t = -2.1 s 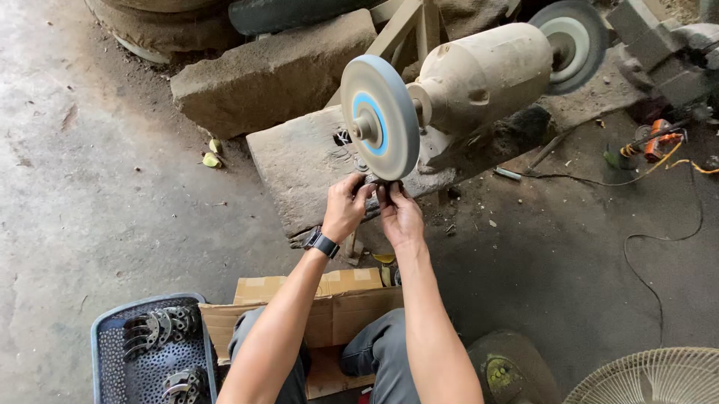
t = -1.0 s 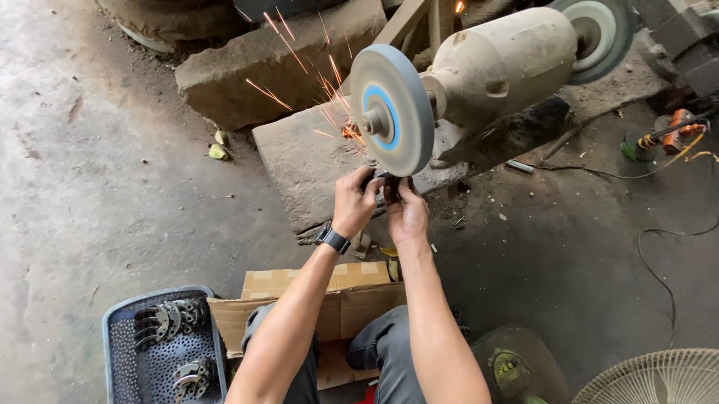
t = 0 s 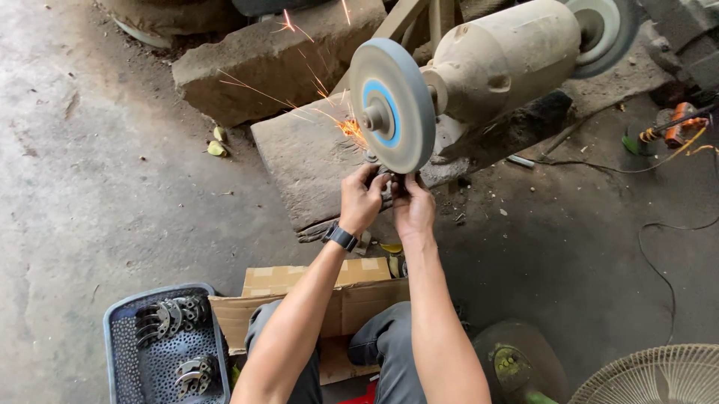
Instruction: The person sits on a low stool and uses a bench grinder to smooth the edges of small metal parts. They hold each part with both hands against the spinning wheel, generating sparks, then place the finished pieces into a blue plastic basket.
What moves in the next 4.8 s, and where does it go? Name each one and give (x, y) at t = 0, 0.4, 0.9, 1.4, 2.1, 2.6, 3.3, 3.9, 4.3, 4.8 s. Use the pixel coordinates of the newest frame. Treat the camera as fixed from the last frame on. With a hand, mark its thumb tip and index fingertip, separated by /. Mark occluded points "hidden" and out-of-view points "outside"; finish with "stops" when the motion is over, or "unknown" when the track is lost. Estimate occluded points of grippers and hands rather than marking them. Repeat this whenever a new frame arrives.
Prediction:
curved metal brake shoe: (388, 174) (391, 175) (382, 174) (379, 169) (386, 172) (385, 172) (376, 172) (372, 174) (381, 172) (379, 169)
left hand: (385, 176)/(382, 170) (387, 177)/(384, 172) (375, 181)/(371, 179) (365, 181)/(363, 174) (377, 184)/(376, 178) (376, 183)/(373, 180) (360, 181)/(359, 170) (363, 189)/(362, 182) (372, 187)/(372, 177) (367, 185)/(366, 175)
right hand: (411, 171)/(407, 164) (414, 172)/(411, 163) (400, 172)/(397, 165) (394, 169)/(391, 163) (405, 174)/(402, 167) (405, 174)/(401, 167) (392, 177)/(387, 170) (387, 173)/(383, 166) (397, 172)/(394, 165) (393, 170)/(390, 162)

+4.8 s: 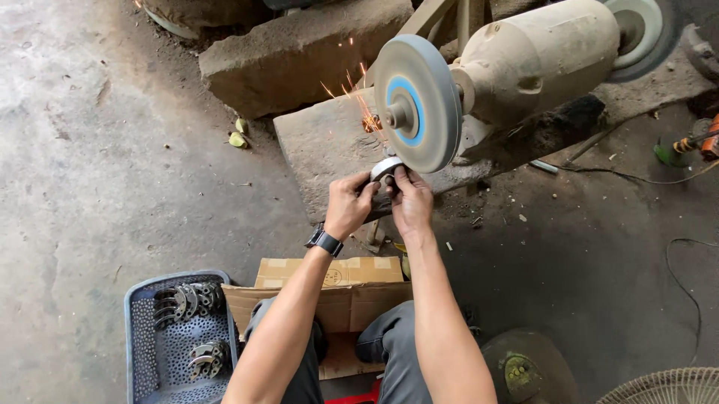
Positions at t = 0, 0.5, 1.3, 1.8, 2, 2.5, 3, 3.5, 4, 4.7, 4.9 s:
left hand: (375, 183)/(374, 173) (381, 182)/(382, 170) (369, 181)/(369, 175) (368, 180)/(366, 174) (378, 178)/(378, 167) (360, 183)/(360, 174) (372, 180)/(370, 170) stops

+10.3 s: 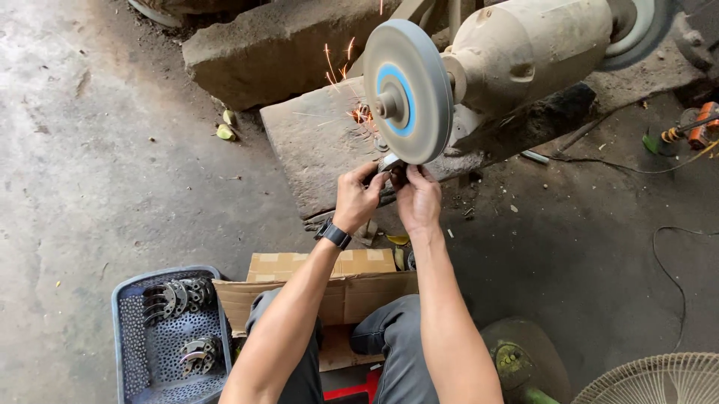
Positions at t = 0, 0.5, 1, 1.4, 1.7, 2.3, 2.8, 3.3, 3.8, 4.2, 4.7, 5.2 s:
curved metal brake shoe: (391, 164) (393, 166) (385, 166) (390, 165) (395, 171) (390, 172) (392, 172) (382, 168) (382, 170) (377, 163) stops
left hand: (384, 174)/(380, 170) (389, 175)/(388, 166) (373, 176)/(370, 165) (384, 174)/(380, 169) (391, 174)/(387, 163) (384, 177)/(380, 172) (388, 177)/(383, 176) (372, 185)/(371, 181) (374, 181)/(372, 175) (369, 176)/(366, 169) (367, 176)/(364, 168) (359, 180)/(356, 170)
right hand: (412, 162)/(408, 152) (415, 163)/(411, 151) (403, 169)/(400, 160) (412, 166)/(407, 156) (419, 168)/(414, 158) (412, 169)/(407, 160) (415, 170)/(411, 163) (395, 166)/(392, 158) (400, 169)/(396, 161) (394, 165)/(389, 158) (393, 164)/(390, 158) (386, 169)/(382, 161)

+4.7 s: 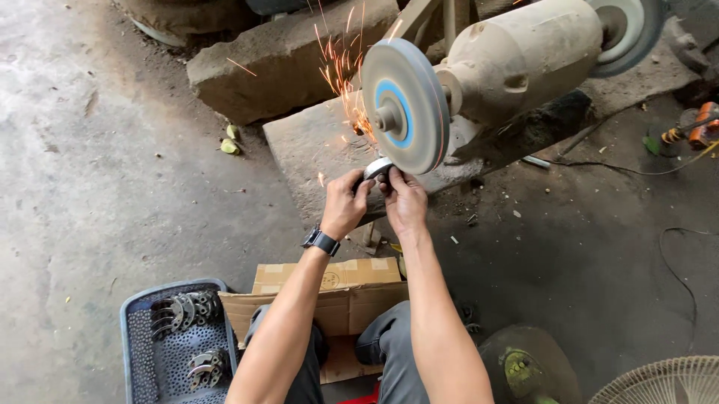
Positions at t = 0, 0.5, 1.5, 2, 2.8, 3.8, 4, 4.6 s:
curved metal brake shoe: (379, 168) (376, 171) (375, 164) (375, 166) (394, 173) (388, 176) (385, 175) (400, 171)
left hand: (370, 181)/(368, 173) (363, 186)/(360, 175) (357, 178)/(358, 170) (362, 180)/(362, 171) (379, 180)/(376, 173) (382, 189)/(382, 202) (379, 191)/(380, 203) (373, 185)/(381, 169)
right hand: (396, 169)/(393, 164) (389, 174)/(385, 166) (388, 166)/(383, 161) (389, 168)/(386, 163) (408, 180)/(402, 175) (403, 173)/(400, 169) (397, 170)/(393, 167) (412, 179)/(407, 172)

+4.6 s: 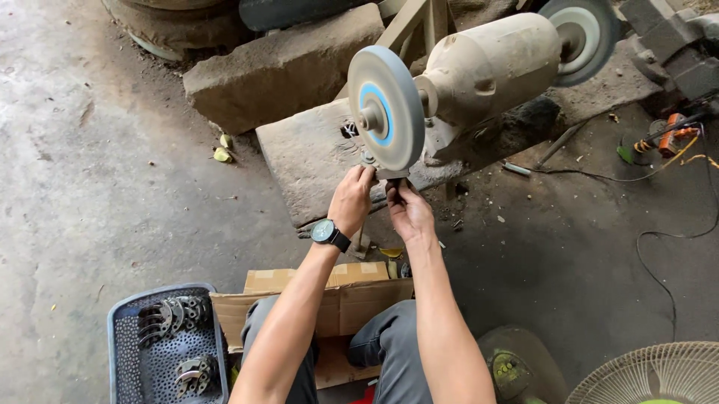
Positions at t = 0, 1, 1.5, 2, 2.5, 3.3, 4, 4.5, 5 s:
curved metal brake shoe: (391, 174) (369, 178) (272, 248) (125, 352) (163, 378) (187, 358) (178, 360) hidden hidden
left hand: (365, 186)/(372, 171) (351, 195)/(350, 182) (275, 285)/(273, 262) (141, 379)/(134, 356) (177, 382)/(170, 383) (204, 357)/(197, 360) (186, 361)/(180, 363) (274, 300)/(270, 287) (437, 303)/(436, 283)
right hand: (402, 182)/(398, 176) (383, 180)/(379, 173) (279, 231)/(271, 236) (122, 337)/(123, 340) (99, 363)/(98, 351) (110, 347)/(109, 339) (121, 344)/(119, 336) (308, 292)/(309, 282) (462, 288)/(463, 285)

